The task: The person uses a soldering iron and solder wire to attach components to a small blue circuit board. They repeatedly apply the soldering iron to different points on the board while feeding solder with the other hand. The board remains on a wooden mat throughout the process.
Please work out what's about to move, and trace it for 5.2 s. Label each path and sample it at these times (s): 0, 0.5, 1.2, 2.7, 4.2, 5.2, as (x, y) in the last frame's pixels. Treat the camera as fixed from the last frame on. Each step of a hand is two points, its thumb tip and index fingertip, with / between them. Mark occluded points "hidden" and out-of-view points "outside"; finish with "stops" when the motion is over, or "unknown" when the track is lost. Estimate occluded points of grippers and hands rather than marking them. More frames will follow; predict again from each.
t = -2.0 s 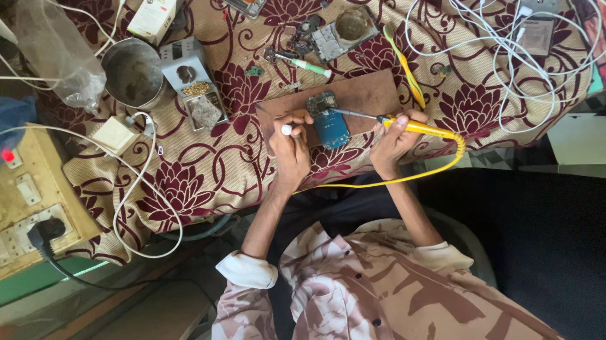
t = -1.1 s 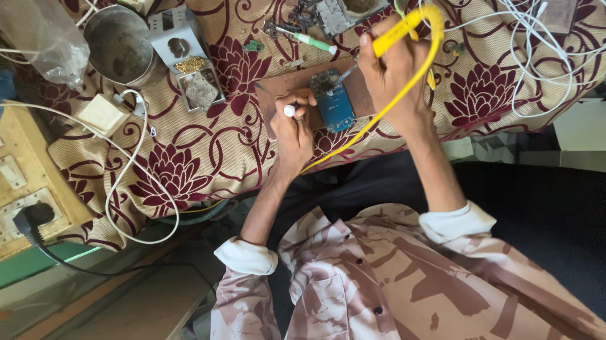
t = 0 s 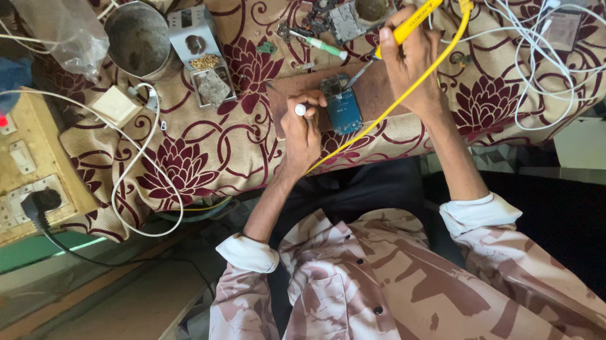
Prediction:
yellow soldering iron: (394, 40) (396, 38) (395, 37) (390, 35) (393, 52) (398, 69)
purple and white precision screwdriver: (304, 109) (304, 108) (306, 108) (308, 108) (302, 100) (298, 96)
left hand: (310, 102)/(312, 103) (310, 103)/(311, 102) (311, 104)/(313, 103) (315, 102)/(316, 100) (309, 97)/(312, 92) (300, 101)/(307, 89)
right hand: (385, 32)/(387, 33) (388, 30)/(392, 34) (388, 30)/(390, 31) (394, 29)/(409, 25) (379, 42)/(389, 40) (381, 61)/(392, 75)

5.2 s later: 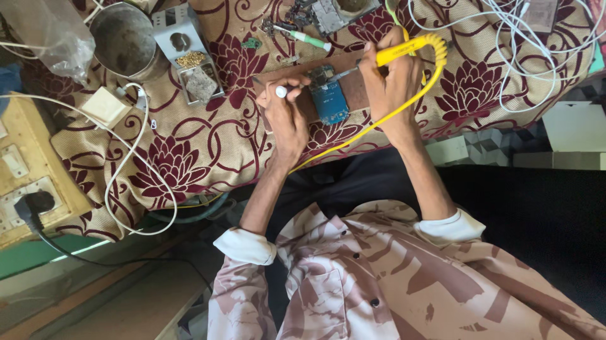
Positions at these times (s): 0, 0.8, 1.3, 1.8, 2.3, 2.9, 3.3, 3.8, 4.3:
yellow soldering iron: (383, 58) (417, 47) (398, 4) outside (399, 1) (406, 14) (419, 52) (408, 69) (398, 81)
left hand: (289, 95)/(294, 83) (296, 93)/(301, 85) (301, 93)/(303, 89) (302, 95)/(306, 88) (301, 95)/(305, 87) (300, 96)/(305, 90) (294, 102)/(301, 91) stops
right hand: (365, 50)/(377, 63) (416, 36)/(415, 42) outside/(390, 2) outside outside outside/(407, 5) (417, 51)/(417, 39) (417, 56)/(408, 55) (403, 74)/(403, 69)

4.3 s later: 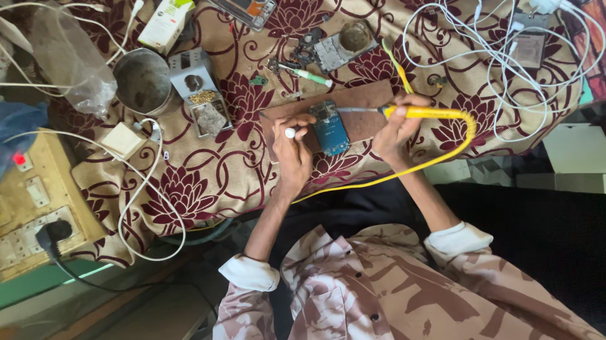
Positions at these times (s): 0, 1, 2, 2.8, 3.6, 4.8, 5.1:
yellow soldering iron: (397, 111) (394, 91) (326, 58) (355, 72) (353, 74) (317, 84) (315, 89)
purple and white precision screwdriver: (294, 131) (295, 130) (294, 131) (295, 130) (298, 140) (313, 184) (313, 184)
left hand: (296, 133)/(302, 123) (302, 130)/(306, 123) (301, 127)/(306, 121) (300, 130)/(305, 123) (297, 134)/(302, 123) (316, 68)/(326, 55) (311, 77)/(319, 66)
right hand: (401, 105)/(401, 100) (399, 83)/(399, 70) (316, 74)/(326, 62) (339, 82)/(351, 65) (339, 83)/(351, 70) (325, 183)/(366, 168) (326, 316)/(355, 273)

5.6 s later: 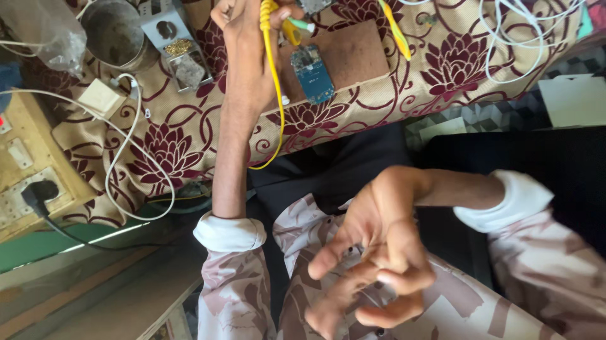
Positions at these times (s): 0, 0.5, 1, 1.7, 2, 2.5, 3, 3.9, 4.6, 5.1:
yellow soldering iron: (287, 30) (291, 29) (310, 12) (339, 28) (342, 31) (349, 21) (342, 23) (353, 28) (349, 31) (350, 35)
blue circuit board: (312, 75) (312, 75) (312, 75) (315, 72) (315, 72) (323, 65) (320, 61) stops
left hand: (274, 12)/outside (287, 15)/(294, 6) (307, 10)/outside (299, 106)/(305, 92) (307, 109)/(313, 99) (345, 96)/(352, 79) (332, 91)/(338, 76) (333, 102)/(332, 78) (375, 161)/(318, 122) (289, 106)/(258, 95)
right hand: (347, 266)/(348, 279) (466, 158)/(533, 251) (317, 45)/(325, 2) (329, 23)/(339, 28) (335, 25)/(344, 28) (344, 18)/(349, 16) (342, 17)/(345, 12) (347, 17)/(357, 15) (337, 33)/(351, 26) (340, 31)/(353, 24)

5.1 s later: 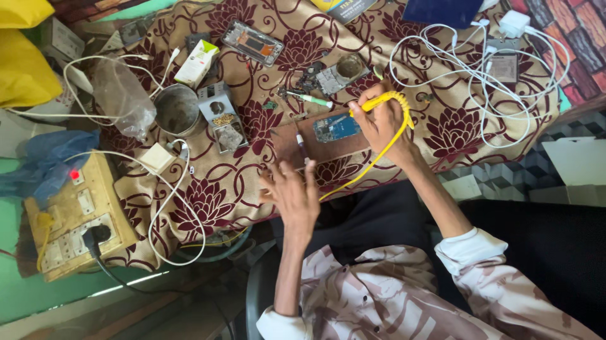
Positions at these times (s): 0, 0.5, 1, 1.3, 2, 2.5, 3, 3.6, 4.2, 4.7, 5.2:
yellow soldering iron: (362, 109) (368, 104) (371, 105) (373, 104) (380, 114) (395, 69) (390, 62) (384, 62) (402, 99) (400, 117) (390, 128)
purple and white precision screwdriver: (302, 146) (302, 146) (289, 142) (288, 134) (295, 139) (293, 144) stops
left hand: (310, 165)/(284, 155) (315, 155)/(289, 158) (293, 146)/(281, 140) (291, 135)/(291, 130) (296, 142)/(297, 139) (296, 150)/(295, 144) (297, 149)/(295, 143) (299, 145)/(298, 141) (297, 145)/(295, 139) (297, 144)/(290, 134) (299, 146)/(293, 135)
right hand: (353, 106)/(364, 101) (364, 100)/(374, 97) (367, 100)/(377, 99) (369, 98)/(378, 100) (375, 108)/(386, 107) (393, 60)/(402, 62) (386, 53)/(393, 55) (381, 48)/(389, 48) (408, 101)/(409, 89) (406, 103)/(403, 101) (394, 124)/(396, 117)

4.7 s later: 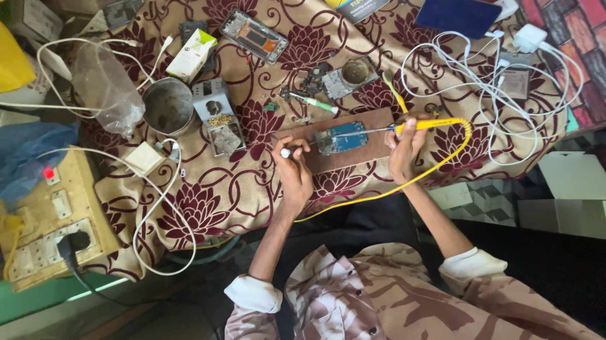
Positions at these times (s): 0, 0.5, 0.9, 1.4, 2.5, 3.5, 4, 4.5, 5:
yellow soldering iron: (405, 127) (395, 137) (409, 143) (416, 122) (405, 135) (398, 141) (396, 144) (377, 122) (376, 112)
left hand: (297, 149)/(290, 137) (299, 151)/(293, 139) (296, 156)/(289, 139) (298, 154)/(291, 139) (296, 152)/(290, 139) (298, 157)/(291, 142) (298, 160)/(291, 142) stops
right hand: (413, 113)/(410, 110) (400, 134)/(401, 126) (423, 138)/(421, 129) (427, 123)/(423, 115) (419, 127)/(422, 122) (408, 135)/(413, 132) (403, 135)/(414, 136) (373, 117)/(380, 118) (360, 109)/(372, 108)

